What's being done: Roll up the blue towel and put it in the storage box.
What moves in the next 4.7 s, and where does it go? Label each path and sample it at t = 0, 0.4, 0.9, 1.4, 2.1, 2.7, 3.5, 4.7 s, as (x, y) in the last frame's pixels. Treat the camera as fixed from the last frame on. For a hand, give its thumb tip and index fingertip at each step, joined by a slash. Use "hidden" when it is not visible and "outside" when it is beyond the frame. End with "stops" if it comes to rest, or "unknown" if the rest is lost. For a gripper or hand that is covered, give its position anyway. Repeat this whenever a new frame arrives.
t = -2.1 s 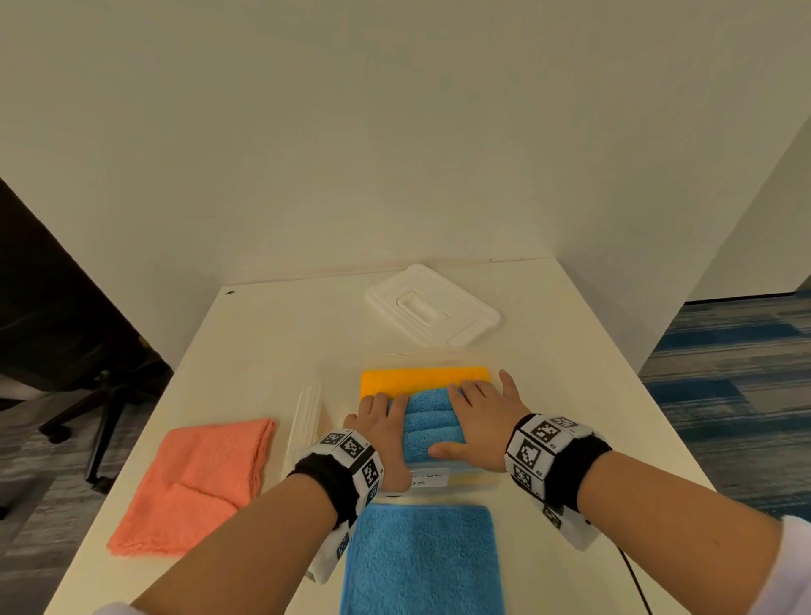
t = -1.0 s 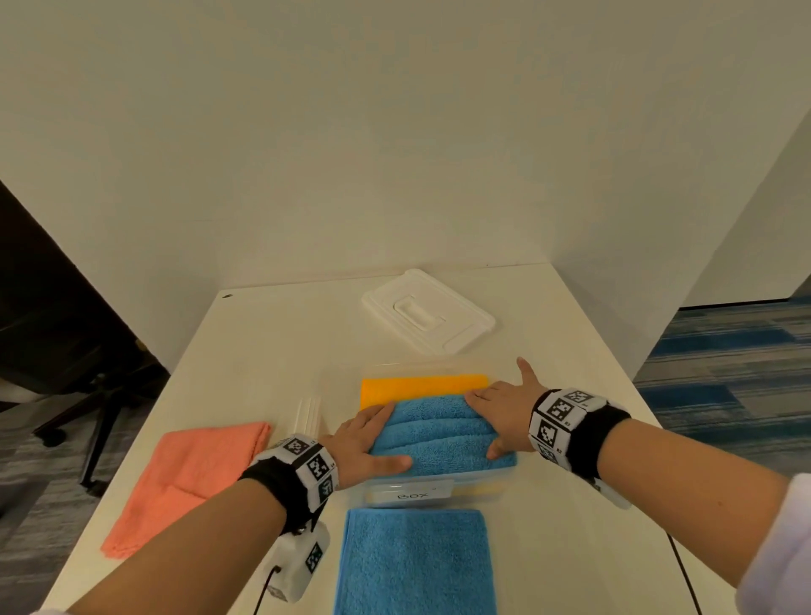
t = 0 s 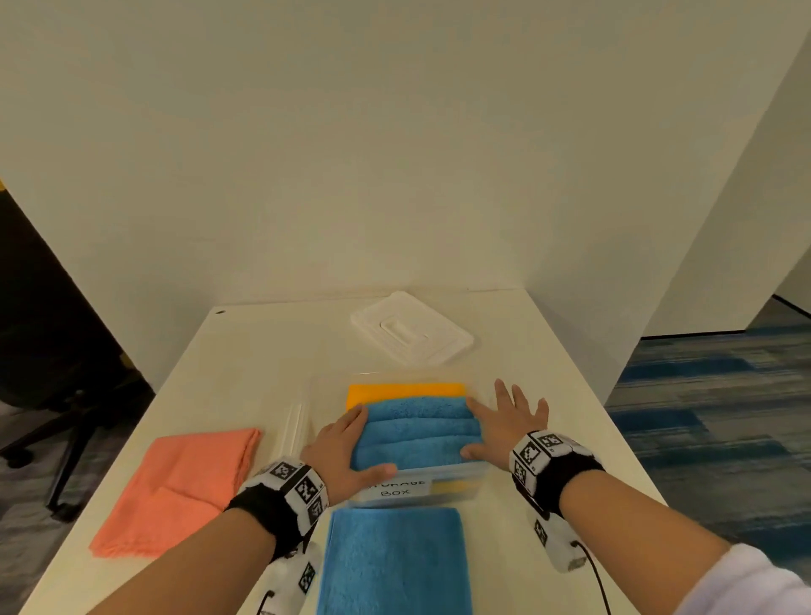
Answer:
blue towel: (395, 566) (395, 566) (395, 566) (398, 592) (403, 573) (403, 575) (396, 565) (405, 572)
left hand: (393, 471)/(365, 406) (391, 480)/(364, 411) (385, 493)/(370, 429) outside outside/(394, 611) outside/(376, 611) (359, 609)/outside (367, 610)/(353, 594)
right hand: (462, 449)/(470, 395) (471, 430)/(474, 401) (471, 457)/(486, 416) (435, 602)/(425, 603) outside (430, 609)/outside outside/(426, 609) outside

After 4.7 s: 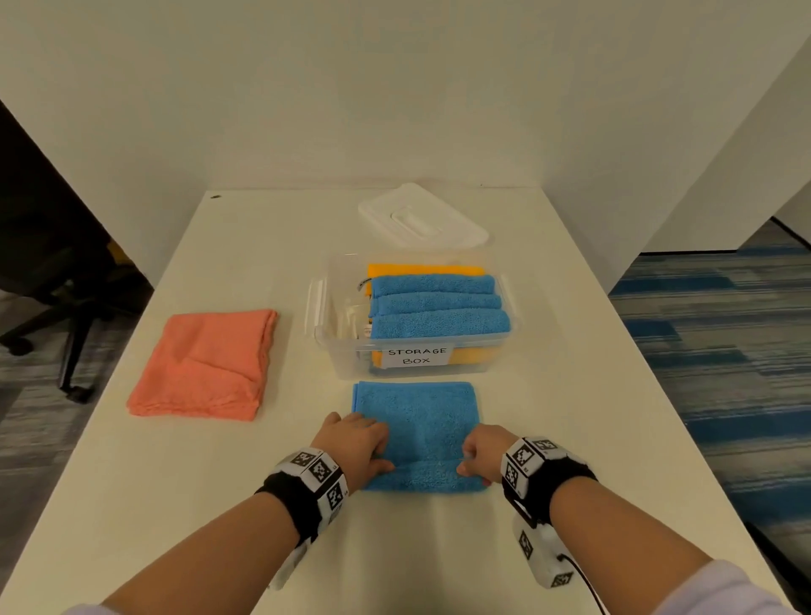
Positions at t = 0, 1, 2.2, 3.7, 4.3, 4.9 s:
blue towel: (417, 436) (416, 429) stops
left hand: (393, 458)/(381, 445) (410, 460)/(419, 446) (416, 442)/(422, 439) (417, 458)/(430, 438) (423, 437)/(423, 430) (421, 463)/(420, 442)
right hand: (460, 468)/(479, 467) (447, 471)/(444, 457) (448, 451)/(465, 434) (444, 451)/(438, 444) (437, 435)/(433, 431) (448, 441)/(437, 436)

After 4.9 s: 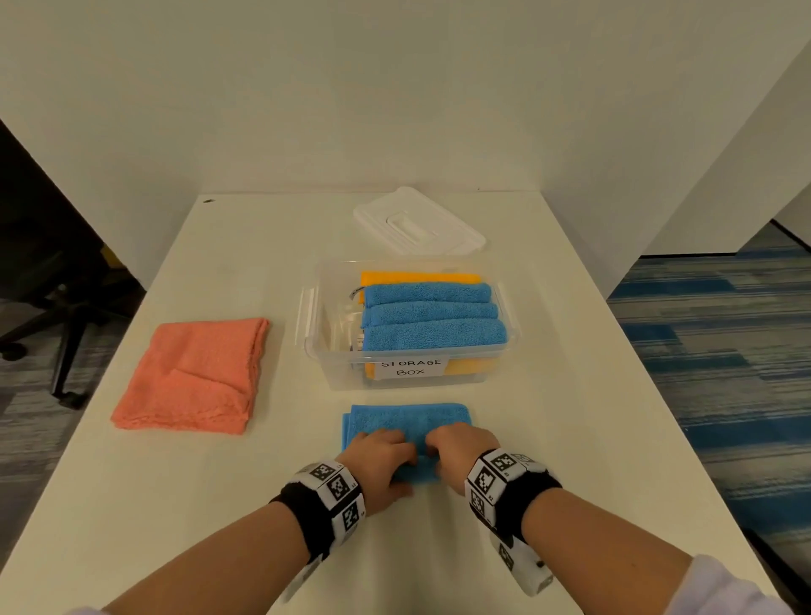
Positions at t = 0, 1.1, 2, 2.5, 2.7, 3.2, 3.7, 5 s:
blue towel: (411, 439) (410, 445) (411, 446) (416, 459) (417, 462) (415, 458) (412, 454) (419, 467)
left hand: (415, 479)/(414, 455) (408, 465)/(404, 453) (401, 462)/(407, 443) (407, 462)/(409, 448) (408, 463)/(409, 444) (404, 461)/(412, 439) (406, 454)/(408, 438) (399, 470)/(411, 453)
right hand: (443, 455)/(431, 449) (459, 512)/(447, 494) (446, 450)/(437, 442) (434, 470)/(430, 455) (432, 467)/(429, 451) (431, 449)/(432, 443) (443, 500)/(433, 480) (459, 526)/(440, 481)

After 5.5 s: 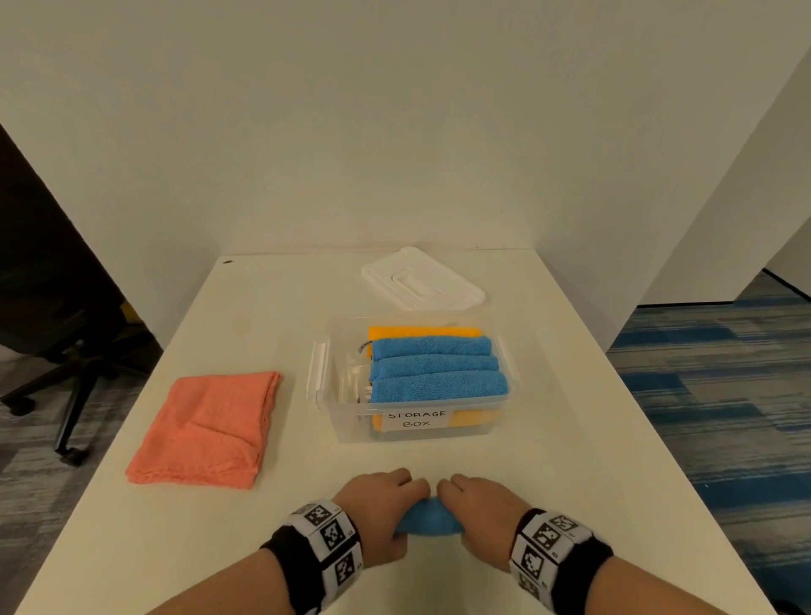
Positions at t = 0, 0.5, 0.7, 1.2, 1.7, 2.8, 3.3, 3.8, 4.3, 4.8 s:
blue towel: (428, 517) (437, 352) (433, 319) (435, 326) (428, 325) (429, 331) (426, 330) (423, 326) (422, 332) (423, 336)
left hand: (407, 521)/(425, 492) (401, 365)/(421, 333) (397, 327)/(417, 302) (398, 324)/(418, 307) (383, 331)/(398, 316) (390, 333)/(393, 326) (387, 342)/(387, 341) (390, 367)/(384, 337) (373, 383)/(377, 362) (378, 372)/(381, 360)
right hand: (467, 509)/(446, 494) (478, 361)/(455, 333) (486, 319)/(455, 301) (471, 317)/(459, 312) (473, 317)/(457, 311) (473, 323)/(467, 329) (472, 325)/(468, 325) (452, 347)/(470, 342) (465, 355)/(462, 340) (465, 354)/(458, 343)

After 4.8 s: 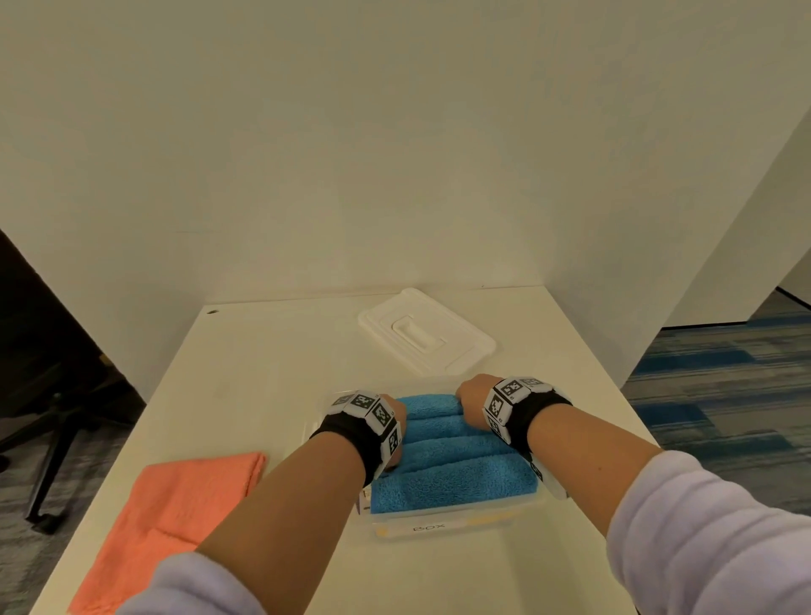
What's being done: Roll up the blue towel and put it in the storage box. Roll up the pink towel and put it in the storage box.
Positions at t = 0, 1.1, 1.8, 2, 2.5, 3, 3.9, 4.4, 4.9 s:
pink towel: (167, 525) (167, 525) (167, 525) (167, 525) (167, 525) (184, 533) outside outside outside
left hand: (379, 461)/(382, 443) (395, 503)/(392, 426) (390, 503)/(392, 410) (399, 494)/(396, 420) (325, 540)/(308, 468) (222, 598)/(237, 551) outside outside outside
right hand: (478, 421)/(469, 405) (488, 491)/(470, 405) (484, 481)/(482, 393) (491, 472)/(491, 403) (494, 481)/(472, 445) (338, 598)/(307, 591) outside outside outside

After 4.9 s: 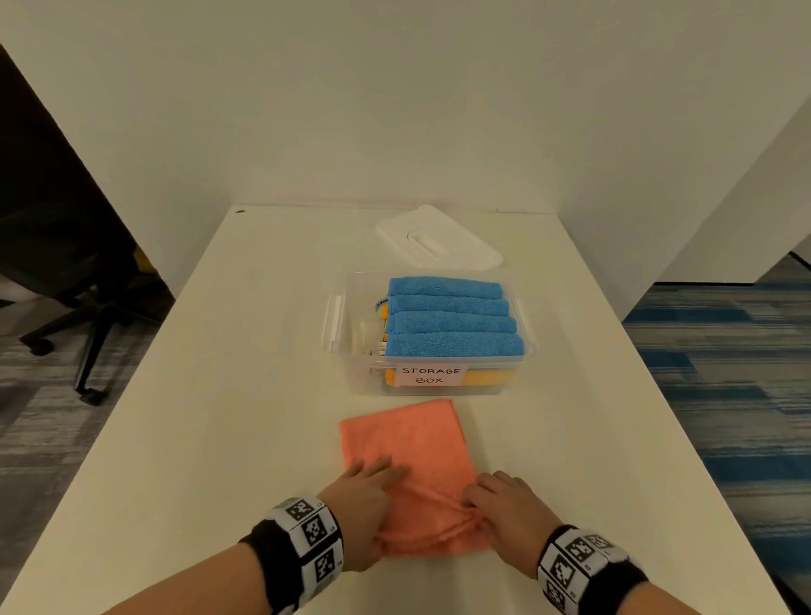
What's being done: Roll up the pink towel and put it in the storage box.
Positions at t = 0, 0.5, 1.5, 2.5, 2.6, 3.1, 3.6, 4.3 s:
pink towel: (414, 477) (406, 490) (404, 509) (413, 416) (413, 416) (431, 445) (416, 494) (417, 493)
left hand: (386, 531)/(386, 509) (366, 495)/(364, 489) (360, 480)/(344, 460) (364, 398)/(367, 373) (363, 396)/(365, 365) (369, 417)/(357, 415) (364, 446)/(351, 435) (372, 487)/(382, 461)
right hand: (483, 523)/(465, 512) (484, 480)/(473, 478) (467, 483)/(466, 477) (461, 407)/(467, 355) (462, 413)/(463, 364) (498, 414)/(484, 398) (459, 445)/(463, 412) (460, 494)/(446, 467)

